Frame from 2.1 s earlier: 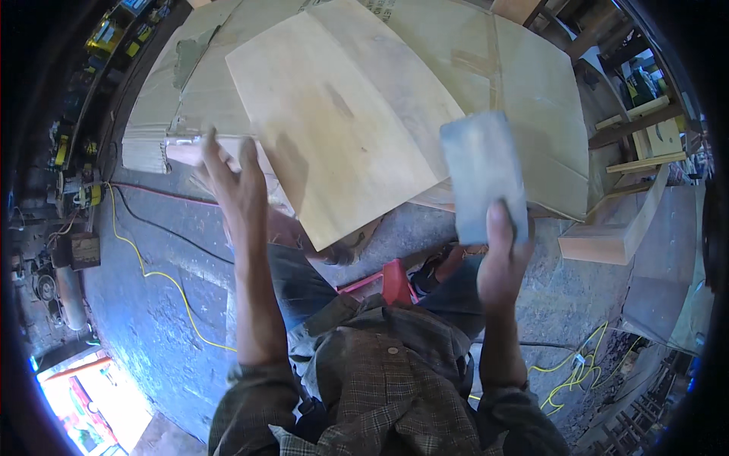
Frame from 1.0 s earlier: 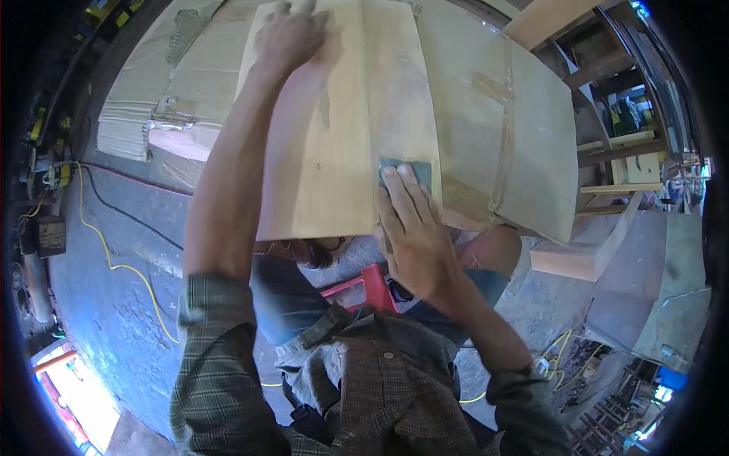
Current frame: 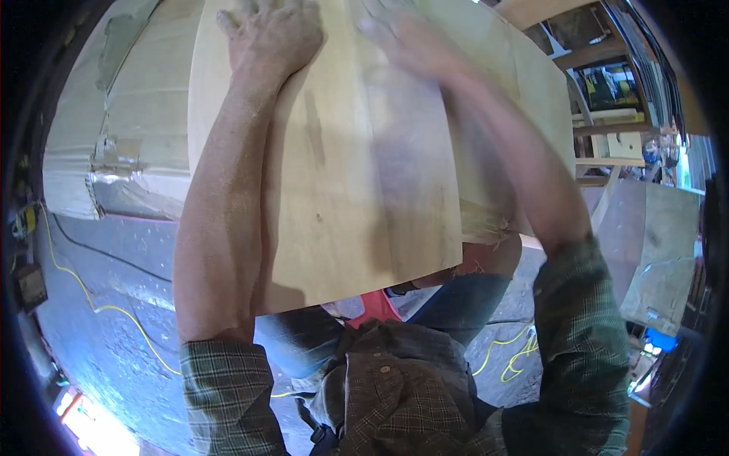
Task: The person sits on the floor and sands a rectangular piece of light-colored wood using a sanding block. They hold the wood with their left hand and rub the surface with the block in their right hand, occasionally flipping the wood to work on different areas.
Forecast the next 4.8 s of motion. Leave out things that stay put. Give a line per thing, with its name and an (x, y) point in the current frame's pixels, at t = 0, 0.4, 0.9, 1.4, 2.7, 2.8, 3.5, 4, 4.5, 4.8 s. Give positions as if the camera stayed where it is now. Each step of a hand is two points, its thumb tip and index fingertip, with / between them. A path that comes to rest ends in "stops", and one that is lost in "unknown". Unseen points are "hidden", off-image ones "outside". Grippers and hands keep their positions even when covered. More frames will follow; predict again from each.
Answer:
light wooden board: (327, 135) (315, 123) (325, 117) (318, 128) (322, 120) (320, 120) (326, 119) (307, 123) (315, 121) (316, 119)
blue-gray sanding block: (409, 92) (428, 189) outside (363, 27) (383, 169) (371, 69) outside (426, 209) (405, 225) (358, 83)
right hand: (362, 32)/(363, 2) (405, 220)/(401, 165) (350, 25)/outside (349, 52)/(349, 13) (365, 205)/(360, 153) (347, 96)/(351, 55) outside (414, 244)/(409, 198) (384, 256)/(379, 208) (341, 99)/(346, 59)

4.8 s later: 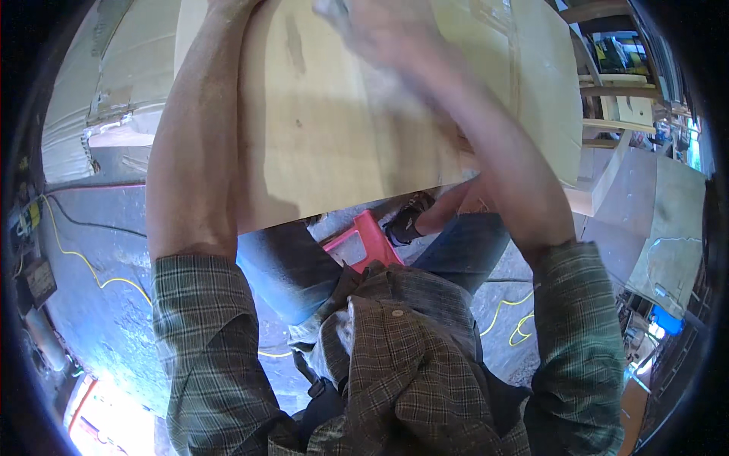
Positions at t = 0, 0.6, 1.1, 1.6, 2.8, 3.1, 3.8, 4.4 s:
blue-gray sanding block: (347, 9) (355, 46) (363, 82) (370, 142) outside (405, 146) (401, 183) (400, 155)
right hand: (330, 24)/outside (317, 6)/outside (344, 118)/(334, 64) (352, 187)/(336, 133) outside (382, 191)/(369, 137) (367, 231)/(373, 179) (375, 193)/(376, 143)

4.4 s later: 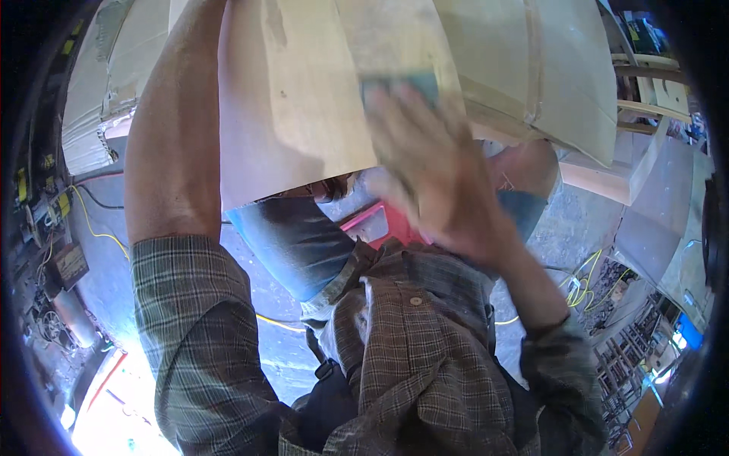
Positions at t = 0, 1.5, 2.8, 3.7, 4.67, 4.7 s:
blue-gray sanding block: (401, 120) hidden outside outside outside outside
right hand: (376, 162)/(372, 107) outside (355, 36)/outside outside outside outside

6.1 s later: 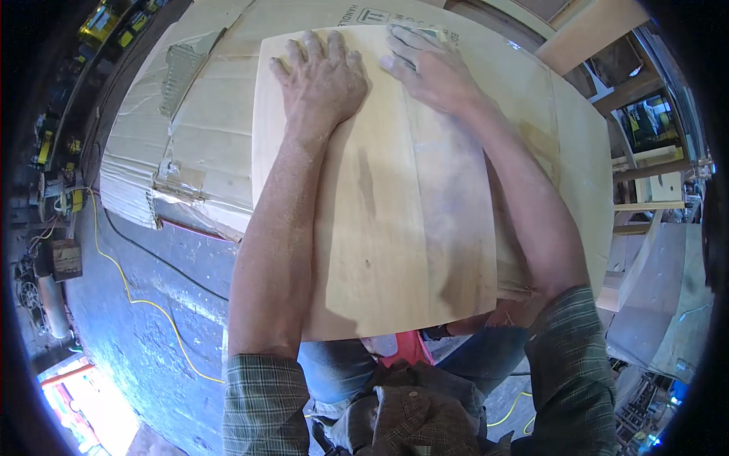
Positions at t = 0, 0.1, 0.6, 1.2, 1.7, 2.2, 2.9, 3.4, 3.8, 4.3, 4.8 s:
light wooden board: (370, 169) (370, 168) (371, 167) (354, 170) (376, 178) (373, 161) (380, 154) (376, 175) (377, 180) (369, 174) (375, 164)
blue-gray sanding block: (415, 43) (410, 33) (407, 30) (534, 312) (541, 267) (468, 155) (603, 73) (454, 31) (448, 38) (601, 129) (544, 144)
left hand: (353, 59)/(335, 37) (353, 58)/(334, 36) (352, 56)/(332, 33) (377, 101)/(372, 70) (351, 155)/(337, 111) (321, 127)/(316, 94) (265, 125)/(261, 97) (259, 133)/(256, 101) (254, 131)/(252, 104) (255, 137)/(253, 113) (258, 129)/(252, 101)
right hand: (382, 58)/(392, 32) (383, 54)/(395, 33) (377, 47)/(388, 27) (569, 326)/(539, 310) (589, 277)/(574, 254) (503, 143)/(487, 140) (538, 116)/(526, 112) (532, 27)/(526, 29) (567, 5)/(556, 17) (539, 166)/(521, 162) (526, 174)/(525, 170)

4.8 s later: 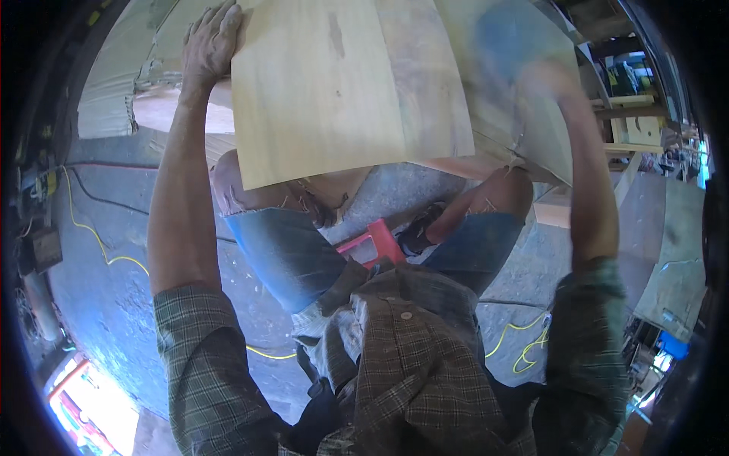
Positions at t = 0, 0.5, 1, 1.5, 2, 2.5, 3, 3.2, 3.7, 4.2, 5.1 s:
light wooden board: (347, 51) (346, 40) (345, 48) (336, 52) (351, 42) (351, 50) (351, 45) (351, 45) (351, 45) (310, 62) (340, 50)
blue-gray sanding block: (509, 40) (415, 61) (376, 62) (387, 31) outside outside (519, 34) (522, 35) (526, 38) (522, 33) (536, 49)
left hand: (238, 30)/(236, 4) (211, 152)/(217, 124) (270, 166)/(297, 159) (355, 203)/(357, 198) (317, 153)/(335, 142) (324, 157)/(344, 153) (424, 230)/(425, 198) (377, 111)/(372, 65) (421, 66)/(418, 28) outside (332, 60)/(331, 23)
right hand: (494, 64)/(493, 63) (454, 50)/(444, 48) (424, 19)/(421, 20) (448, 7)/(450, 19) outside outside (539, 49)/(529, 56) (543, 57)/(529, 62) (544, 57)/(530, 61) (542, 59)/(528, 61) (554, 65)/(552, 62)

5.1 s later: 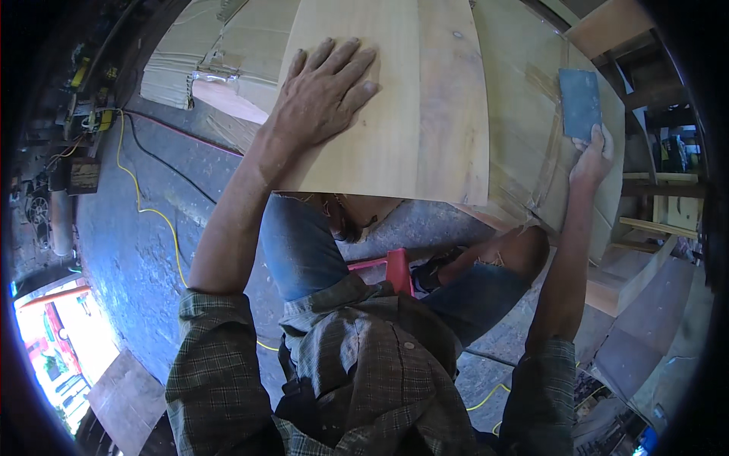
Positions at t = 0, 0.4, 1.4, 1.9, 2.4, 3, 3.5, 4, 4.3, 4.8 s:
blue-gray sanding block: (580, 105) (582, 108) hidden hidden hidden hidden (566, 102) (563, 96) (563, 109) hidden
left hand: (368, 91)/(372, 55) (368, 74)/(375, 45) (329, 95)/(345, 68) outside (444, 427)/(440, 409) outside/(470, 442) outside outside outside outside
right hand: (596, 125)/(595, 121) (598, 126)/(598, 124) (576, 104)/(569, 102) (581, 109)/(578, 103) (587, 107)/(586, 101) (584, 106)/(583, 100) (578, 118)/(578, 116) (574, 115)/(574, 110) (583, 114)/(584, 109) (581, 113)/(581, 106)

